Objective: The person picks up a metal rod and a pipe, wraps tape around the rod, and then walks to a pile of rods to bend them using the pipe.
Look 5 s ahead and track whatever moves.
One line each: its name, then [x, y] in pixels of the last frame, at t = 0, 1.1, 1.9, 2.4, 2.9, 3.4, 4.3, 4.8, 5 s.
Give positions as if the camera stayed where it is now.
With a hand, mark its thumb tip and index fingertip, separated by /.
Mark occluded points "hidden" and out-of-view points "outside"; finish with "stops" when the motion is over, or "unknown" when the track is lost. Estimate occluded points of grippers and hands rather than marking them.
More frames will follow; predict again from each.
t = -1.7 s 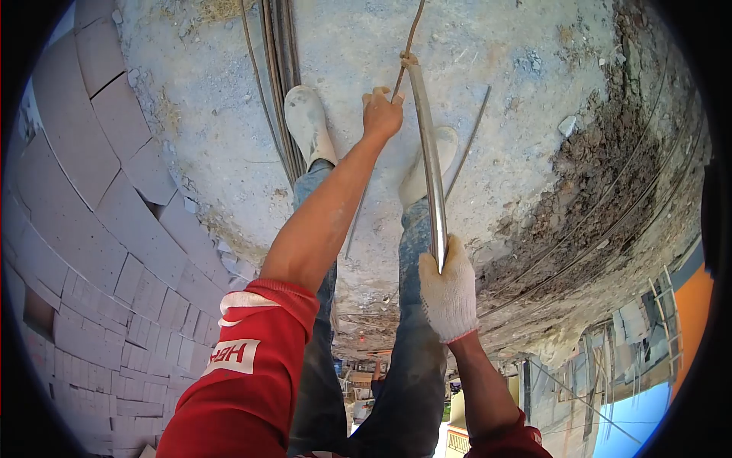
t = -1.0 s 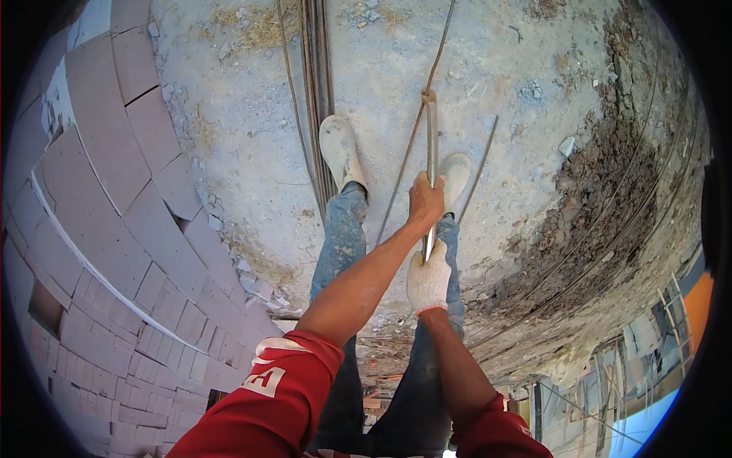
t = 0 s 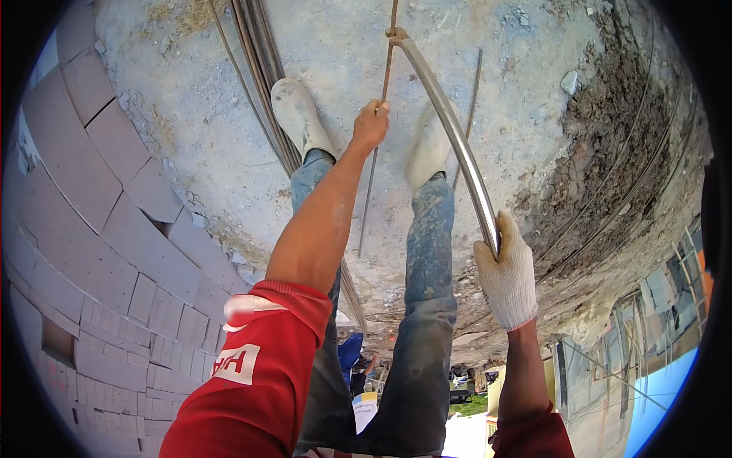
shiny metal bending pipe: [460, 143] [530, 54] [530, 54] [530, 54] [530, 54] [520, 42] [566, 144] [539, 110] [505, 124]
kinked rusty steel rod: [471, 114] [461, 144] outside outside [400, 41] [382, 53] [414, 18] [426, 5] [427, 5]
left hand: [391, 108]/[388, 112] [374, 97]/[367, 97] outside/[596, 23] unknown
right hand: [485, 240]/[490, 227] [460, 154]/[465, 150] [541, 146]/[537, 122] outside [394, 124]/[388, 119] [524, 101]/[532, 90] [596, 251]/[590, 240] [642, 235]/[634, 185] [620, 305]/[623, 209]

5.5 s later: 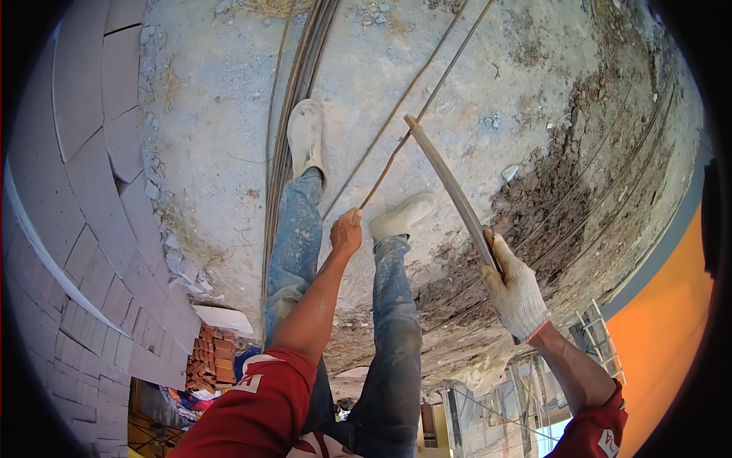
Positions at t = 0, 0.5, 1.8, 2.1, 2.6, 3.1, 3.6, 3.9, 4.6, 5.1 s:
shiny metal bending pipe: [460, 200] [471, 198] [451, 243] [444, 248] [444, 253] [401, 263] [372, 274] [350, 275] [368, 273] [370, 276]
kinked rusty steel rod: [432, 96] [434, 105] [358, 120] [381, 123] [369, 113] [379, 132] [384, 149] [375, 148] [395, 151] [389, 151]
left hand: [362, 208]/[356, 220] [366, 208]/[363, 219] [346, 152]/[342, 149] [368, 158]/[365, 160] [345, 178]/[345, 175] [340, 204]/[337, 209] [340, 230]/[339, 237] [334, 226]/[333, 230] [339, 240]/[343, 248] [340, 241]/[341, 245]
right hand: [489, 267]/[492, 233] [502, 264]/[506, 231] [419, 286]/[420, 275] [412, 287]/[412, 275] [432, 304]/[435, 287] [423, 299]/[423, 278] [404, 316]/[408, 288] [381, 321]/[388, 291] [394, 324]/[403, 299] [407, 323]/[409, 295]

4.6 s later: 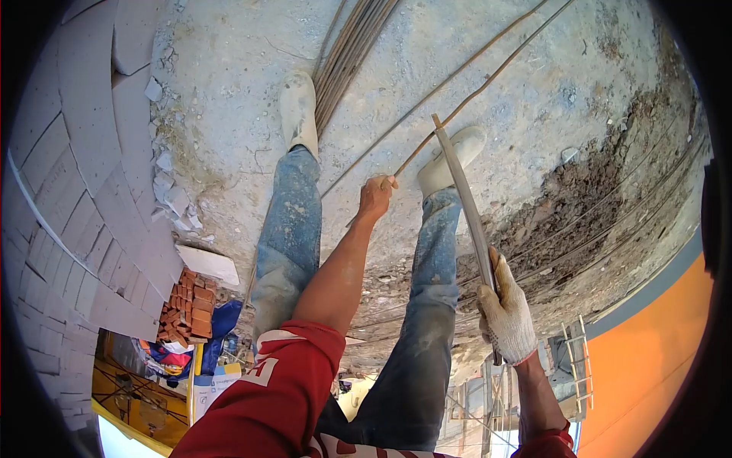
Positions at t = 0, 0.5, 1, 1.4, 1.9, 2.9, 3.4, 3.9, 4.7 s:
shiny metal bending pipe: [471, 212] [474, 217] [449, 214] [455, 214] [454, 214] [435, 199] [486, 235] [513, 243] [499, 238]
kinked rusty steel rod: [486, 84] [483, 81] [481, 78] [481, 81] [480, 78] [491, 78] [521, 122] [531, 137] [519, 133]
left hand: [393, 176]/[393, 188] [396, 176]/[393, 183] [390, 172]/[387, 177] [392, 171]/[387, 181] [392, 169]/[385, 181] [373, 150]/[367, 162] [418, 198]/[411, 205] [428, 208]/[419, 208] [415, 198]/[400, 207]
right hand: [486, 291]/[495, 259] [504, 292]/[509, 254] [465, 297]/[477, 263] [474, 292]/[483, 260] [467, 295]/[479, 262] [440, 276]/[454, 251] [500, 315]/[510, 289] [520, 327]/[528, 301] [504, 320]/[513, 295]

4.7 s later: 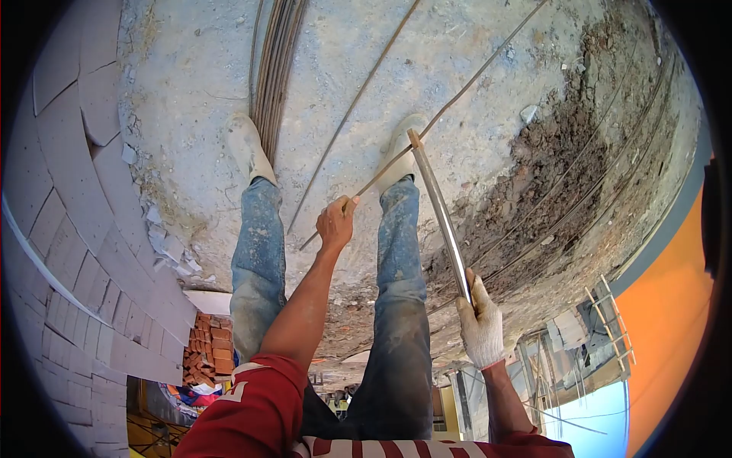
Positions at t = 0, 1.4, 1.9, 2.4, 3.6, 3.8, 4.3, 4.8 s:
shiny metal bending pipe: [443, 216] [444, 212] [399, 186] [425, 122] [448, 121] [448, 122] [465, 123] [451, 113]
kinked rusty steel rod: [448, 105] [447, 100] [379, 62] [350, 87] outside [397, 2] [361, 80] [354, 45]
left hand: [358, 199]/[349, 211] [353, 199]/[342, 215] [323, 185]/[317, 197] [307, 171]/[302, 169] [349, 119]/[340, 110] [352, 127]/[342, 122] [349, 130]/[348, 122] [354, 150]/[347, 138]
right hand: [468, 301]/[475, 273] [465, 294]/[472, 267] [433, 251]/[441, 238] [430, 191]/[442, 180] [441, 176]/[448, 176] [440, 177]/[447, 177] [448, 168]/[452, 171] [445, 193]/[450, 186]

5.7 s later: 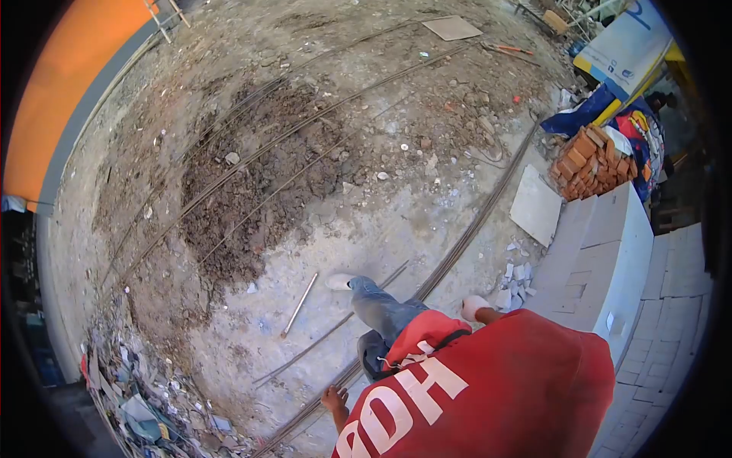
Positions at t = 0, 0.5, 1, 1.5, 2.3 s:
left hand: [332, 384]/[332, 382] [343, 305]/[342, 304] [429, 204]/[427, 208] [437, 177]/[435, 180] [455, 194]/[453, 200]
right hand: [462, 310]/[462, 307] [447, 322]/[450, 322] [515, 197]/[514, 199] [496, 155]/[498, 156] [478, 162]/[476, 151]

